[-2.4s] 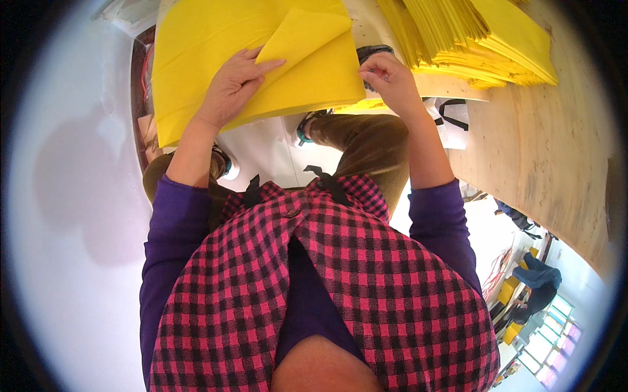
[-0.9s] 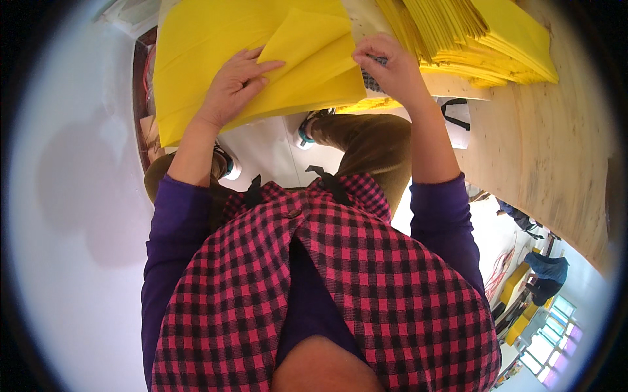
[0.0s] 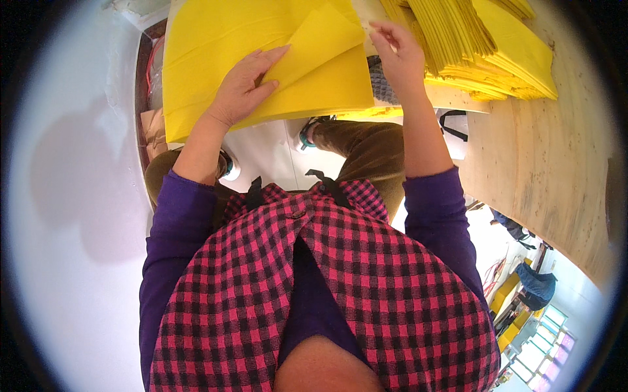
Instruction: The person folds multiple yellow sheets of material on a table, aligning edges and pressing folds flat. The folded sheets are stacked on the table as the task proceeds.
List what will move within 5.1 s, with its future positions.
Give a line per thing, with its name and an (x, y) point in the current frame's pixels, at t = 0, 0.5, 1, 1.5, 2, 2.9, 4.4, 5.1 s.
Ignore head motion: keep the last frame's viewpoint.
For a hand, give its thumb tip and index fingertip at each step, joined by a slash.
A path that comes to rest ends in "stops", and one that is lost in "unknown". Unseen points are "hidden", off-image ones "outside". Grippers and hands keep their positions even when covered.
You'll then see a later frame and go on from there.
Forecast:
left hand: (273, 82)/(287, 47) (268, 81)/(288, 49) (269, 79)/(292, 52) (268, 79)/(292, 52) (269, 80)/(292, 54) (280, 86)/(293, 64) (276, 86)/(290, 59) (272, 80)/(289, 44)
right hand: (369, 37)/(370, 28) (368, 103)/(369, 90) (378, 86)/(380, 81) (381, 77)/(387, 77) (379, 86)/(380, 75) (359, 50)/(363, 49) (354, 42)/(356, 40) (365, 98)/(365, 85)

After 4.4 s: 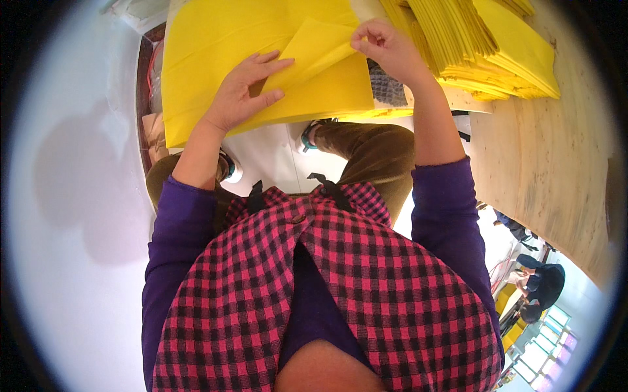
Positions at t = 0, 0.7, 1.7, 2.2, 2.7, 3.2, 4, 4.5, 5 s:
stack of yellow sheets: (265, 59) (265, 59) (264, 60) (264, 58) (263, 47) (265, 54) (253, 58) (248, 54) (251, 60)
left hand: (275, 90)/(289, 62) (271, 84)/(287, 47) (283, 97)/(291, 71) (281, 96)/(293, 70) (282, 96)/(301, 56) (278, 106)/(299, 66) (218, 125)/(220, 92) (170, 126)/(169, 94) (179, 120)/(180, 97)
right hand: (353, 44)/(356, 41) (366, 100)/(365, 87) (358, 50)/(360, 48) (363, 63)/(366, 54) (349, 59)/(356, 13) (361, 77)/(356, 50) (361, 76)/(355, 63) (368, 75)/(358, 66) (368, 82)/(361, 72)

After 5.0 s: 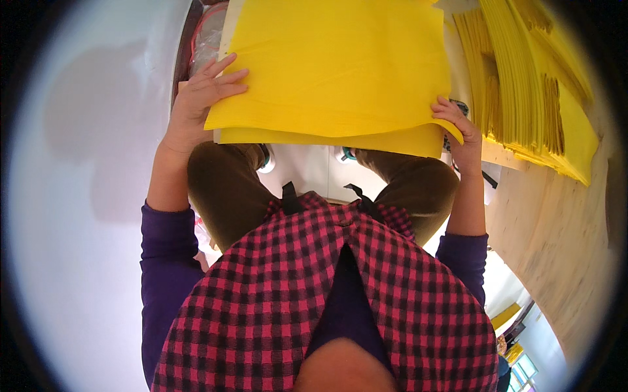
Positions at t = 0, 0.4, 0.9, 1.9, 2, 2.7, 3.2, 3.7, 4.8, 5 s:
left hand: (239, 111)/(245, 86) (235, 102)/(246, 84) (229, 71)/(236, 63) (239, 99)/(245, 86) (239, 98)/(245, 85) (233, 56)/(236, 55) (233, 55)/(235, 52) (232, 58)/(236, 52) (230, 59)/(237, 56) (224, 60)/(233, 53)
right hand: (436, 125)/(434, 114) (439, 120)/(434, 109) (441, 98)/(437, 92) (434, 125)/(434, 105) (434, 125)/(434, 105) (455, 78)/(452, 75) (442, 137)/(448, 132) (449, 124)/(450, 121) (445, 78)/(444, 80) (446, 74)/(445, 78)

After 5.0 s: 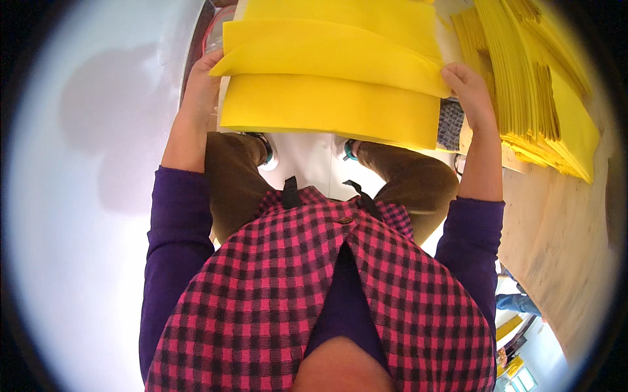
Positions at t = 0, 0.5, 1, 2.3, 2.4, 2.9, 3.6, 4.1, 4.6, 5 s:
stack of yellow sheets: (332, 61) (337, 63) (340, 60) (346, 54) stops
left hand: (230, 54)/(239, 49) (235, 62)/(240, 50) (230, 53)/(239, 43) (231, 71)/(237, 62) (230, 70)/(235, 61) (230, 60)/(238, 51) (235, 45)/(241, 43) (241, 46)/(241, 44) (242, 48)/(235, 39) (242, 48)/(234, 35)
right hand: (441, 69)/(440, 74) (450, 65)/(441, 68) (441, 89)/(449, 81) (433, 112)/(438, 93) (433, 111)/(435, 97) (437, 81)/(434, 78) (430, 65)/(433, 69) (431, 68)/(444, 66) (421, 51)/(438, 38) (334, 51)/(356, 26)

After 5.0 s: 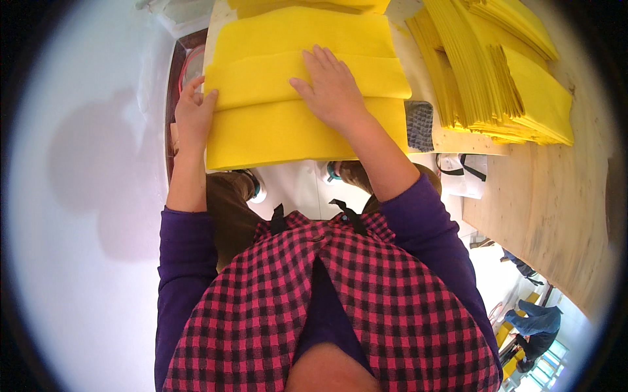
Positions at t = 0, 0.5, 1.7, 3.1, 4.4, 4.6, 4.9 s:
left hand: (215, 91)/(206, 80) (212, 89)/(195, 76) (278, 77)/(253, 56) (204, 103)/(215, 100) (216, 53)/(221, 49) (217, 57)/(222, 49) (212, 60)/(215, 51)
right hand: (297, 82)/(313, 53) (345, 82)/(371, 60) (298, 83)/(322, 51) (408, 87)/(398, 89) (390, 49)/(386, 51) (387, 49)/(386, 46) (389, 49)/(389, 44)

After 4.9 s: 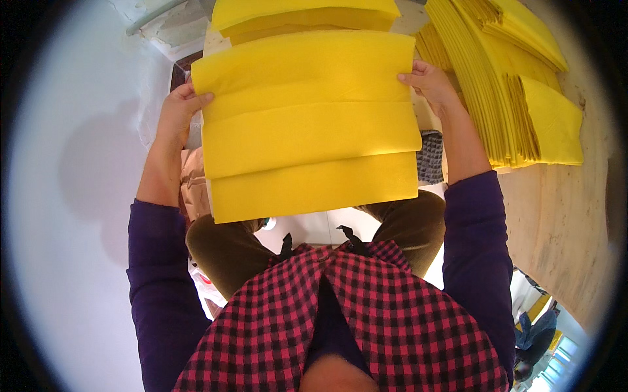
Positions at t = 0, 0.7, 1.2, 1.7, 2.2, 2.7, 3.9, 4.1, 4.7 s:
left hand: (209, 94)/(212, 84) (202, 120)/(209, 116) (249, 50)/(258, 51) (304, 107)/(304, 82) (302, 115)/(304, 87) (301, 115)/(303, 88) (304, 118)/(279, 87) unknown
right hand: (397, 74)/(396, 67) (404, 88)/(403, 88) (403, 89)/(404, 91) (405, 87)/(404, 90) (420, 70)/(412, 67) (332, 109)/(356, 77) (300, 98)/(330, 73) (350, 100)/(378, 80) (359, 101)/(387, 81)

